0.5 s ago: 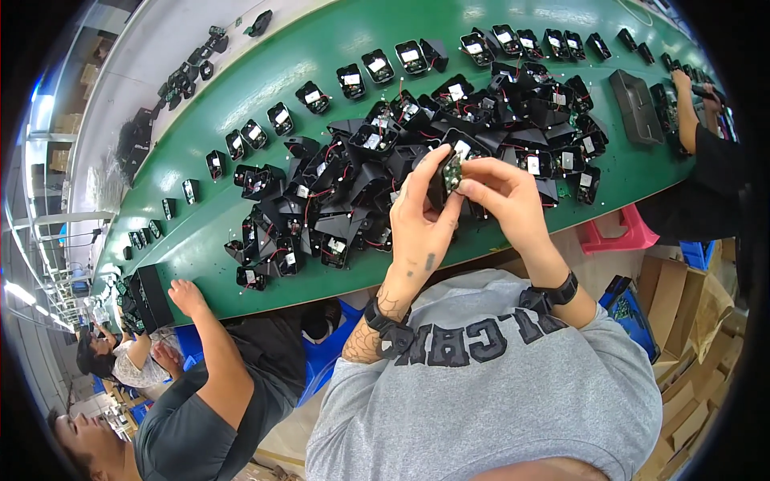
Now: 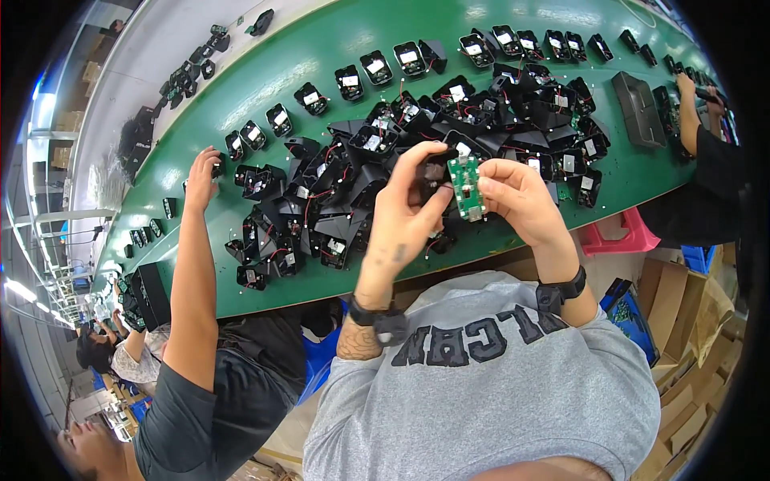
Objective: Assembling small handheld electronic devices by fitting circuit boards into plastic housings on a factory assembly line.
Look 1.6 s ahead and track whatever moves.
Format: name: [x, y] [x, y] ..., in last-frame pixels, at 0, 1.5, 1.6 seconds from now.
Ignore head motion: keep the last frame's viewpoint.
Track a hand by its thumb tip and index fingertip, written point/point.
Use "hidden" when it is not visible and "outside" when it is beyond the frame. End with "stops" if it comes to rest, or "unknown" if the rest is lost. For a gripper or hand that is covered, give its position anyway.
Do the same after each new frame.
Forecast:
small green circuit board: [467, 188] [445, 177] [438, 170]
right hand: [480, 185]/[471, 181] [448, 177]/[447, 142] [441, 175]/[439, 139]

